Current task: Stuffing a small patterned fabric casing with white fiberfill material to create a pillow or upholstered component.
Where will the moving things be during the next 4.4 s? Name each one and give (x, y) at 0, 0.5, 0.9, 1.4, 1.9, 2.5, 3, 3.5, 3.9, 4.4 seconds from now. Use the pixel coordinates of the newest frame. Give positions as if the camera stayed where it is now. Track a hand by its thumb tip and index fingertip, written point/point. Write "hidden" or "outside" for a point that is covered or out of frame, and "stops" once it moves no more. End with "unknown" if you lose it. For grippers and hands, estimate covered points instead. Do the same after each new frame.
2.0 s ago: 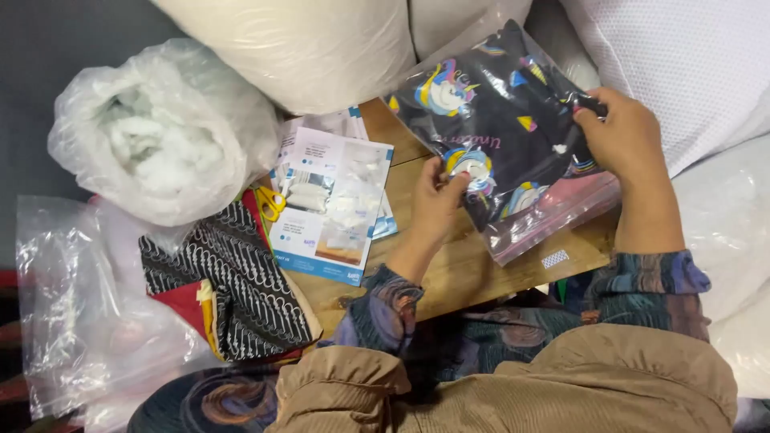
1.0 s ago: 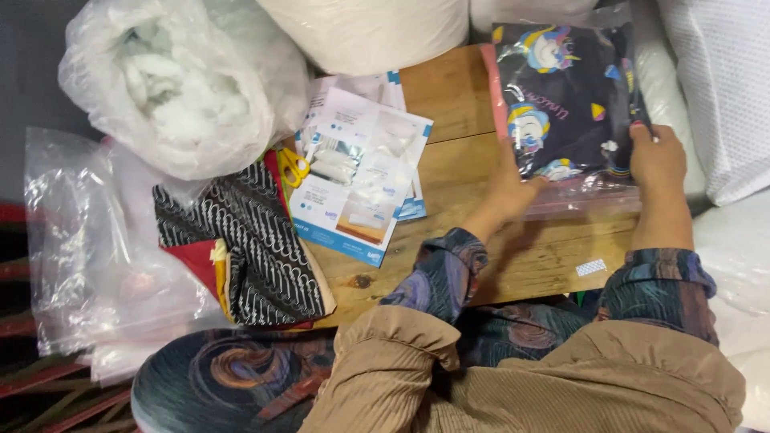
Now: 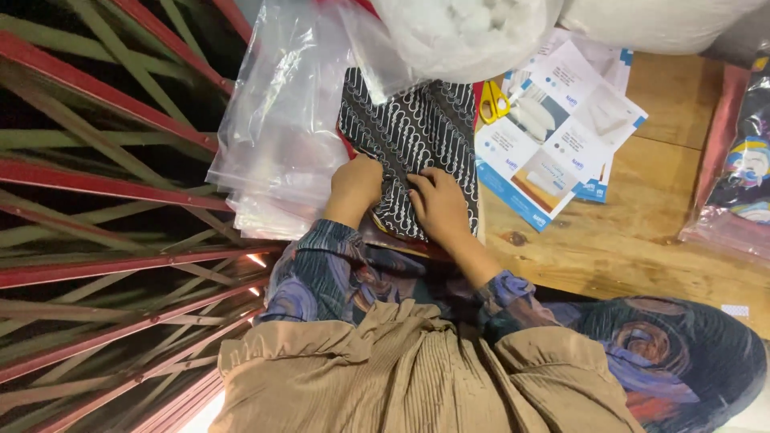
black-and-white patterned fabric casing: (411, 147) (424, 143) (427, 119) (513, 89) (604, 195) (617, 219) (651, 186) (582, 175) (592, 164) (641, 221)
left hand: (369, 189)/(370, 175) (388, 162)/(395, 154) (463, 156)/(440, 157) (411, 98)/(412, 79) (539, 148)/(546, 135) (506, 259)/(515, 221) (594, 281)/(559, 221) (535, 162)/(538, 164) (544, 187)/(543, 156) (538, 179)/(541, 164)
right hand: (412, 192)/(410, 176) (407, 209)/(405, 210) (467, 139)/(461, 143) (683, 109)/(666, 57) outside (717, 175)/(733, 147) outside (673, 171)/(701, 137) (633, 182)/(614, 179) outside/(764, 169)

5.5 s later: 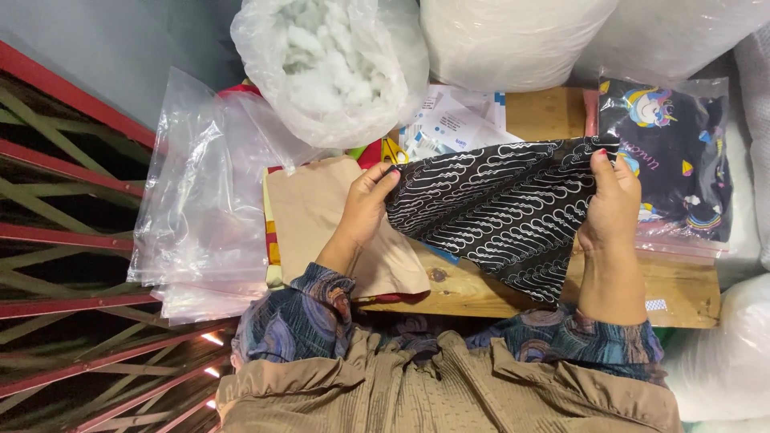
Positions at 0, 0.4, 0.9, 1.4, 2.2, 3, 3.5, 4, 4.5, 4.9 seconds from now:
black-and-white patterned fabric casing: (505, 210) (417, 182) (429, 183) (468, 201) (449, 229) (447, 222) (441, 247) (446, 209) (447, 191) (455, 192)
left hand: (396, 177)/(404, 170) (330, 151)/(334, 141) (402, 211)/(387, 192) (418, 199)/(417, 203) (428, 203)/(430, 198) (431, 205)/(419, 184) (433, 197)/(436, 194) (345, 147)/(349, 145) (338, 146)/(339, 142) (345, 148)/(345, 143)
right hand: (599, 157)/(588, 153) (496, 227)/(489, 200) (448, 247)/(460, 221) (511, 171)/(505, 174) (457, 200)/(459, 202) (489, 187)/(493, 176) (460, 210)/(452, 195) (523, 189)/(519, 170) (529, 173)/(534, 157) (538, 164)/(534, 151)

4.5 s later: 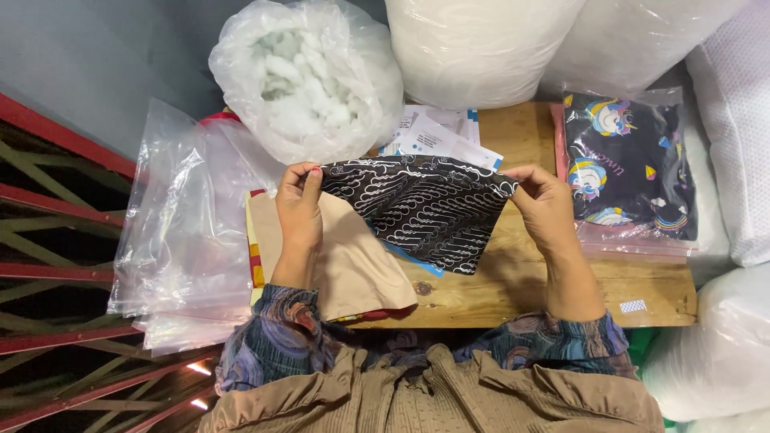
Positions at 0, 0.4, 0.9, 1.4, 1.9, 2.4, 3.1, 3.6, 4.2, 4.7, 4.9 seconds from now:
black-and-white patterned fabric casing: (423, 207) (431, 207) (441, 229) (424, 253) (426, 250) (420, 254) (421, 253) (432, 250) (452, 213) (466, 210) (465, 211)
left hand: (317, 169)/(318, 165) (325, 171)/(324, 166) (415, 215)/(414, 209) (426, 231)/(418, 220) (419, 228)/(422, 223) (421, 228)/(421, 227) (419, 232)/(421, 229) (411, 225)/(414, 222) (358, 197)/(359, 198) (354, 202)/(351, 205) (354, 202)/(351, 203)
right hand: (499, 186)/(502, 171) (507, 177)/(502, 165) (474, 189)/(470, 189) (429, 238)/(422, 218) (437, 223)/(429, 218) (428, 226)/(425, 221) (430, 229)/(424, 223) (456, 215)/(452, 212) (532, 174)/(534, 167) (553, 170)/(563, 164) (554, 169)/(562, 164)

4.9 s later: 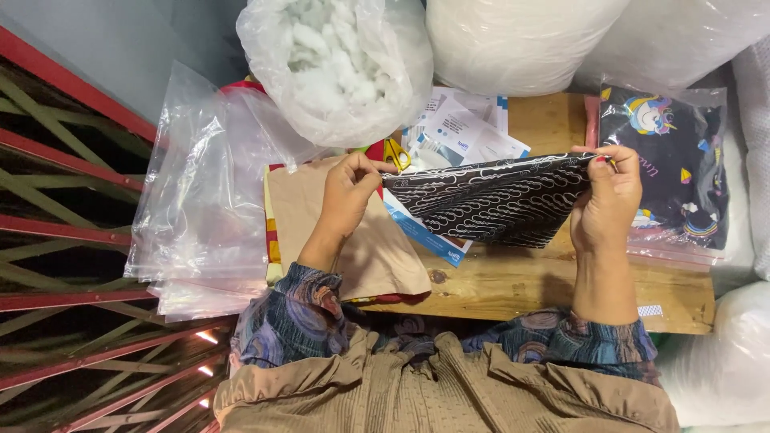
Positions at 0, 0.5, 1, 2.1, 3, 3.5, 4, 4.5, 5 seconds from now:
black-and-white patterned fabric casing: (493, 198) (506, 204) (496, 203) (458, 200) (456, 203) (458, 196) (457, 203) (467, 197) (479, 212)
left hand: (377, 180)/(374, 181) (440, 231)/(438, 211) (438, 232)/(438, 226) (392, 187)/(399, 160) (395, 189)/(413, 183) (413, 217)/(413, 165) (392, 183)/(400, 180) (404, 213)/(417, 205) (434, 226)/(440, 213)
right hand: (594, 161)/(603, 155) (579, 161)/(586, 159) (582, 176)/(586, 170) (530, 208)/(509, 179) (514, 211)/(502, 182) (514, 190)/(506, 178) (516, 213)/(505, 166) (528, 189)/(519, 178) (518, 215)/(525, 166)

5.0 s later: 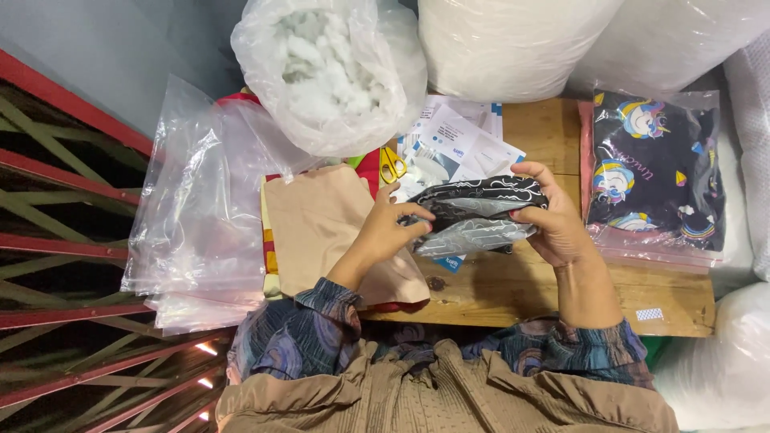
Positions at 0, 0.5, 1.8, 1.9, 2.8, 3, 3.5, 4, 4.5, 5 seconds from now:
black-and-white patterned fabric casing: (474, 214) (485, 228) (450, 198) (452, 197) (460, 189) (458, 194) (453, 202) (444, 221) (442, 230) (442, 213)
left hand: (430, 228)/(435, 216) (429, 241)/(443, 235) (394, 216)/(393, 186) (398, 216)/(395, 188) (402, 207)/(401, 186) (401, 215)/(396, 188) (404, 223)/(403, 200) (396, 226)/(399, 223) (415, 225)/(420, 216) (411, 220)/(411, 202)
right hand: (512, 216)/(518, 167) (530, 240)/(529, 170) (495, 226)/(498, 194) (498, 224)/(487, 208) (524, 198)/(524, 180) (505, 203)/(498, 187) (499, 221)/(499, 192) (490, 233)/(482, 212) (468, 231)/(461, 216) (460, 229)/(461, 191)

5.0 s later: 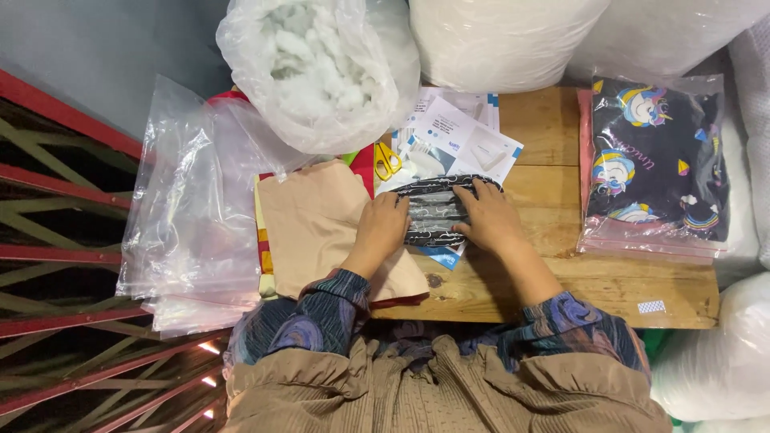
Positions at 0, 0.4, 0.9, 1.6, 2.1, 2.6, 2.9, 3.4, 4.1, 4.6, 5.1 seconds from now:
black-and-white patterned fabric casing: (438, 210) (432, 206) (441, 210) (444, 214) (450, 213) (464, 200) (469, 204) (447, 200) (449, 202) (450, 221) (433, 220)
left hand: (407, 218)/(406, 200) (413, 233)/(408, 216) (412, 210)/(413, 194) (401, 227)/(403, 221) (403, 230)/(404, 215) (422, 214)/(385, 179) (417, 220)/(417, 212) (387, 185)/(385, 165) (386, 223)/(394, 198) (413, 226)/(412, 215) (404, 222)/(404, 222)
right hand: (456, 226)/(457, 188) (449, 238)/(441, 199) (456, 217)/(451, 192) (484, 214)/(491, 181) (486, 224)/(504, 168) (501, 189)/(510, 164) (506, 187)/(516, 156) (499, 203)/(507, 191) (502, 195)/(503, 161) (485, 225)/(479, 202) (455, 241)/(443, 204)

